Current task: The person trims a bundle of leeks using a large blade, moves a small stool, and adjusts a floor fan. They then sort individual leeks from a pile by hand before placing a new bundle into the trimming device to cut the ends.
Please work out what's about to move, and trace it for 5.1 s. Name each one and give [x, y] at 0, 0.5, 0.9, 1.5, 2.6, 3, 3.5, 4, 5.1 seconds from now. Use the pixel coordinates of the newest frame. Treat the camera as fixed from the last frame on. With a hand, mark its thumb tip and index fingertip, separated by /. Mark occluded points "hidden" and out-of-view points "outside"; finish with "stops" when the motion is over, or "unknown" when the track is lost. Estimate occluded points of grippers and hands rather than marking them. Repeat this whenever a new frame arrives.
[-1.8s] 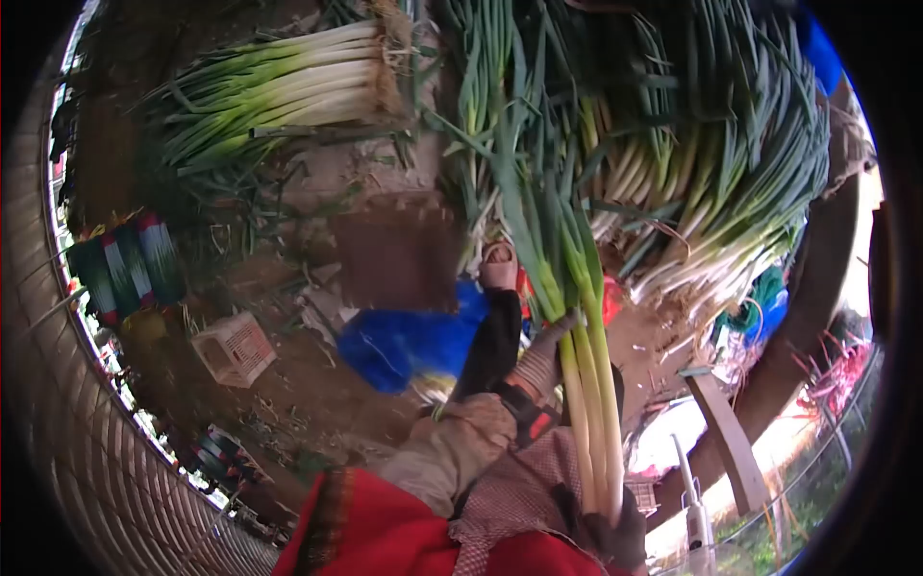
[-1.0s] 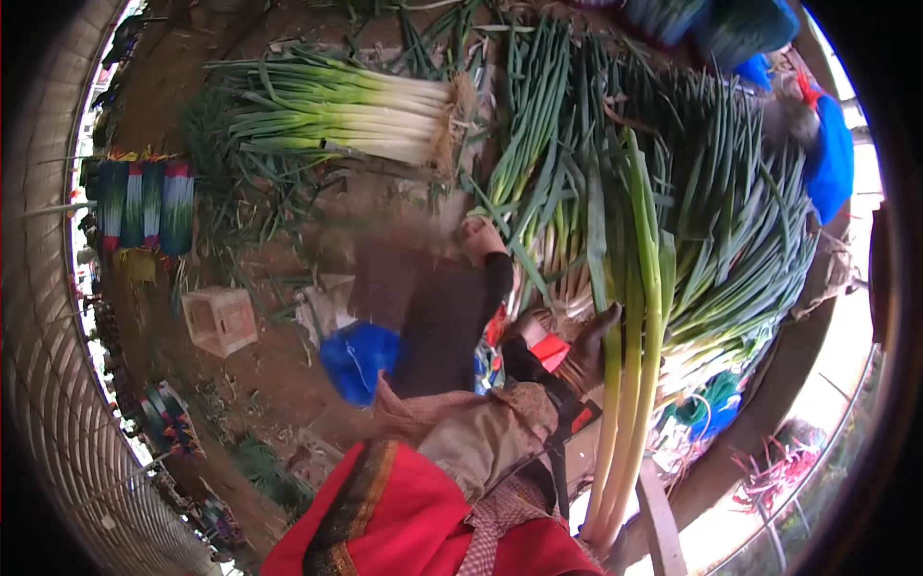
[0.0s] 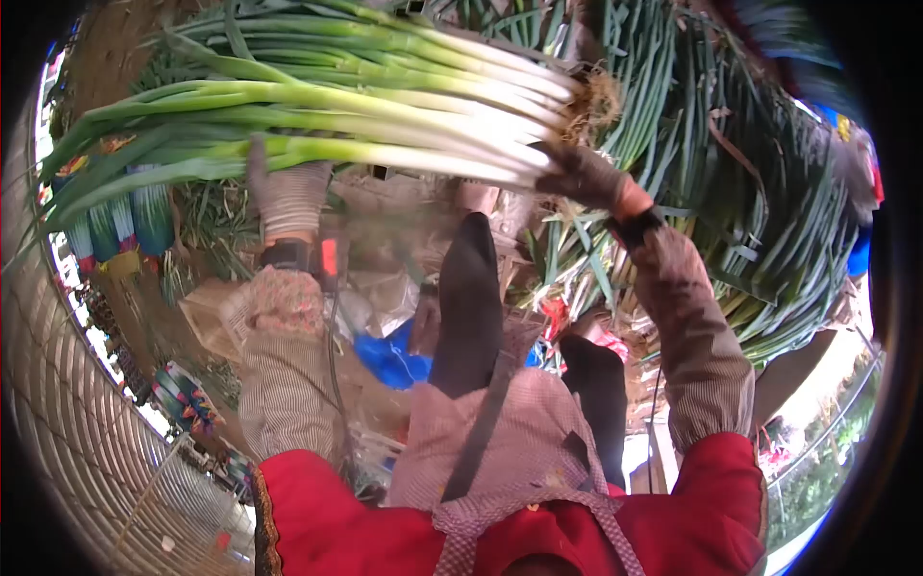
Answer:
bunch of three leeks: [325, 127] [367, 134] [394, 127] [395, 120] [402, 124] [411, 131] [409, 122] [398, 111] [334, 130]
left hand: [249, 136]/[290, 107] [333, 159]/[339, 172] [344, 160]/[341, 161] [383, 128]/[381, 101] [404, 100]/[400, 93] [403, 114]/[398, 105] [404, 106]/[403, 98] [397, 113]/[394, 106] [284, 92]/[276, 85]
right hand: [536, 186]/[526, 150] [526, 155]/[528, 117] [475, 129]/[482, 113] [502, 137]/[500, 130] [490, 125]/[495, 117] [487, 133]/[498, 125] [494, 130]/[498, 119] [492, 132]/[497, 125] [477, 129]/[485, 125]

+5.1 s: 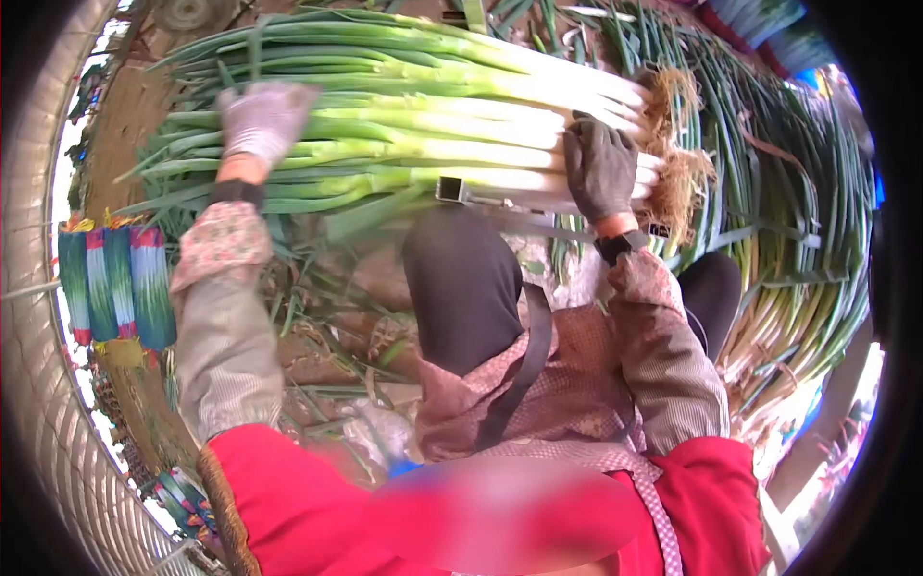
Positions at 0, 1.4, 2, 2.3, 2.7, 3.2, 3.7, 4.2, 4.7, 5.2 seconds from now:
bunch of three leeks: [378, 147] [449, 141] hidden hidden hidden hidden hidden hidden hidden hidden
pair of leeks: hidden hidden hidden hidden [804, 376] [804, 376] [824, 361] [802, 371] [790, 362] [748, 302]
left hand: [309, 101]/[298, 98] [438, 126]/[421, 114] [419, 113]/[405, 93] [405, 112]/[398, 85] [441, 95]/[422, 67] [644, 78]/[635, 48] [831, 315]/[840, 294] [770, 369]/[758, 354] [795, 354]/[788, 354] [729, 315]/[725, 321]
right hand: [570, 136]/[577, 131] [828, 363]/[852, 333] [672, 421]/[671, 416] [672, 428]/[672, 425] [756, 423]/[758, 420] [772, 397]/[769, 396] [784, 380]/[797, 387] [751, 395]/[775, 383] [733, 399]/[760, 379] [714, 396]/[714, 385]

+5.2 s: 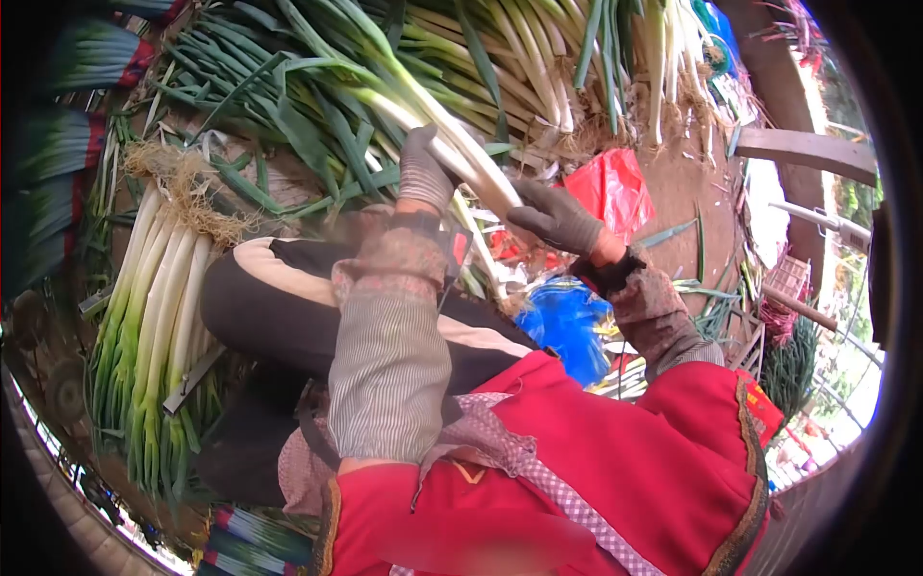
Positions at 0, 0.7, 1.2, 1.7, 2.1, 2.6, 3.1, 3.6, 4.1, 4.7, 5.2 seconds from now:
pair of leeks: [401, 104] [398, 93] [390, 143] [86, 355] [92, 401] [116, 363] [117, 350] [118, 361] [114, 343] [112, 356] [117, 380]
left hand: [430, 125]/[452, 123] [476, 144]/[476, 140] [455, 117]/[424, 122] [29, 292]/[35, 224] [105, 429]/[109, 417] [136, 373]/[122, 371] [142, 371]/[127, 367] [141, 373]/[130, 367] [133, 367]/[119, 358] [129, 356]/[113, 351] [138, 397]/[116, 394]
right hand: [512, 213]/[508, 194] [488, 202]/[483, 179] [572, 282]/[524, 277] [429, 440]/[402, 337] [140, 293]/[111, 272] [147, 294]/[134, 289] [153, 291]/[143, 291] [150, 297]/[146, 295] [131, 311]/[137, 301] [145, 262]/[148, 249] [145, 284]/[137, 263]

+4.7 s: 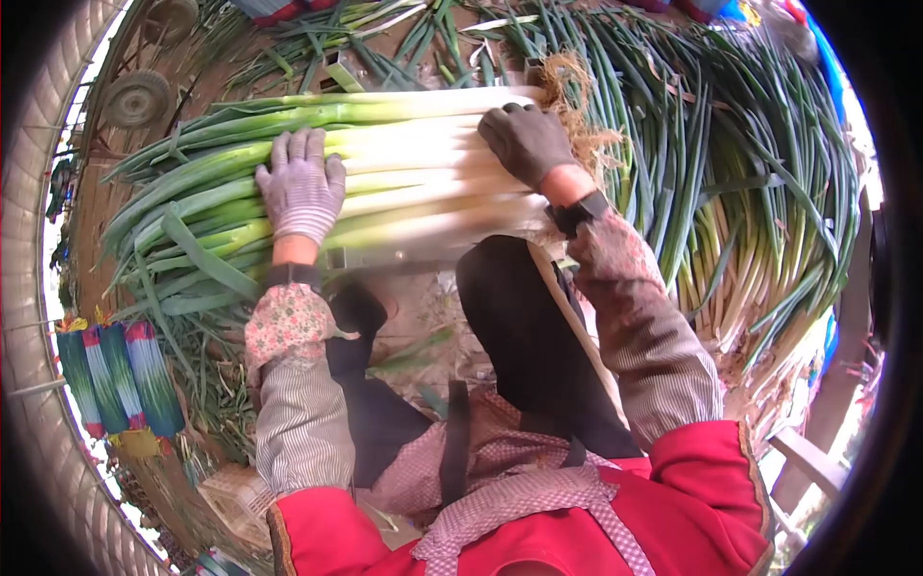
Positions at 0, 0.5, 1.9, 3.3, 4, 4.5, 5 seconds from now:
pair of leeks: [314, 132] [287, 154] hidden hidden hidden hidden hidden
left hand: [330, 157]/[317, 130] [286, 197]/[264, 162] [343, 215]/[329, 210] [346, 189]/[328, 178] [346, 186]/[334, 174] [341, 165]/[332, 133] [337, 161]/[331, 127]
right hand: [482, 131]/[489, 126] [468, 145]/[474, 120] [462, 176]/[459, 156] [465, 174]/[458, 157] [417, 167]/[422, 140] [440, 154]/[440, 144] [438, 172]/[444, 158]

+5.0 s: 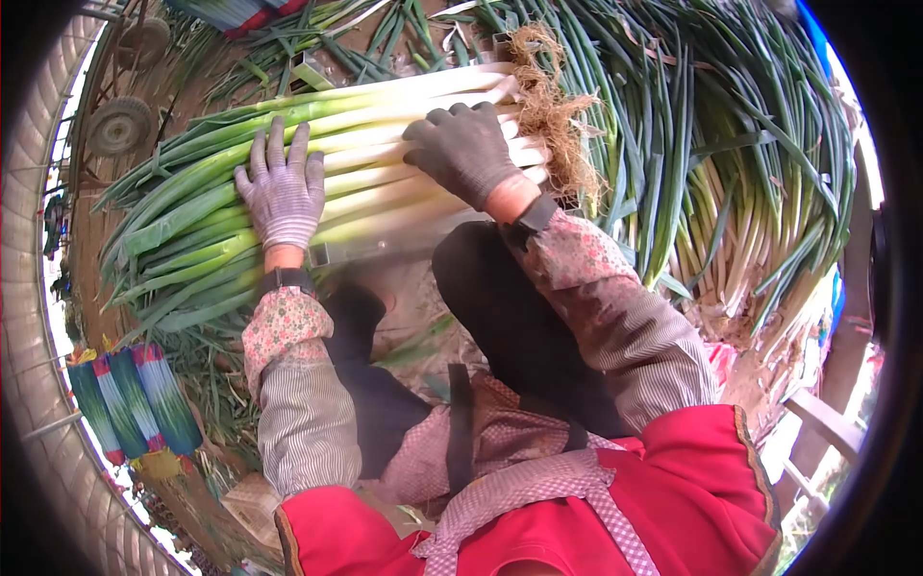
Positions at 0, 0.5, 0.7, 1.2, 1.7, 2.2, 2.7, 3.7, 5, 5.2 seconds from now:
single long leek: hidden hidden hidden hidden [678, 236] [674, 272] [687, 281] [690, 251] [678, 254] [684, 259]
left hand: [312, 159]/[303, 126] [313, 150]/[294, 124] [320, 152]/[300, 134] [316, 148]/[300, 126] [308, 148]/[294, 124] [295, 149]/[285, 126] [279, 139]/[271, 120] [686, 234]/[663, 243] [689, 236]/[678, 234] [690, 238]/[683, 237]
right hand: [412, 157]/[417, 142] [405, 140]/[418, 122] [418, 134]/[435, 117] [438, 126]/[447, 125] [670, 251]/[668, 244] [667, 298]/[664, 290] [686, 304]/[681, 288] [690, 305]/[685, 292] [699, 284]/[682, 269] [701, 275]/[690, 269]

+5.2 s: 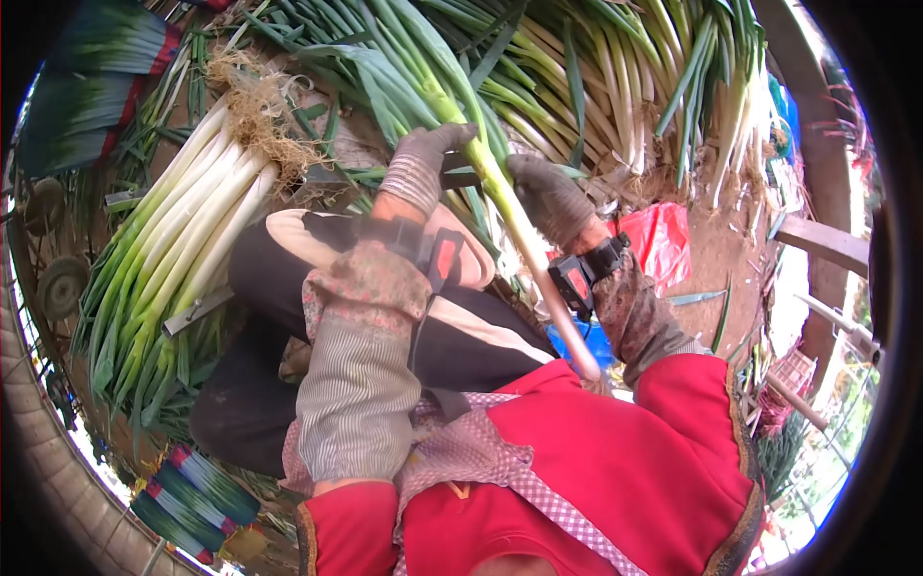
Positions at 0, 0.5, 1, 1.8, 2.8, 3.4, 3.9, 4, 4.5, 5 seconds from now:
single long leek: [476, 151] [459, 147] [409, 97] [415, 102] [380, 91] [380, 100] [379, 100] [384, 100] [377, 107] [401, 107]
green outer leek leaf: [490, 127] [513, 114] [634, 321] hidden hidden hidden hidden hidden hidden hidden
strip of white leek skin: hidden hidden [577, 244] [553, 279] [554, 291] [546, 234] [566, 243] [562, 234] [555, 236] hidden
left hand: [466, 126]/[466, 128] [451, 111]/[448, 114] [401, 70]/[389, 73] [409, 81]/[419, 88] [383, 70]/[384, 79] [377, 72]/[377, 81] [382, 76]/[374, 85] [386, 76]/[378, 84] [380, 82]/[378, 91] [402, 85]/[411, 92]
right hand: [510, 158]/[495, 157] [553, 185]/[542, 188] [664, 371]/[673, 374] [551, 307]/[586, 241] [579, 304]/[605, 316] [550, 270]/[603, 208] [613, 257]/[619, 251] [607, 229]/[611, 219] [552, 212]/[528, 215] [613, 239]/[620, 211]

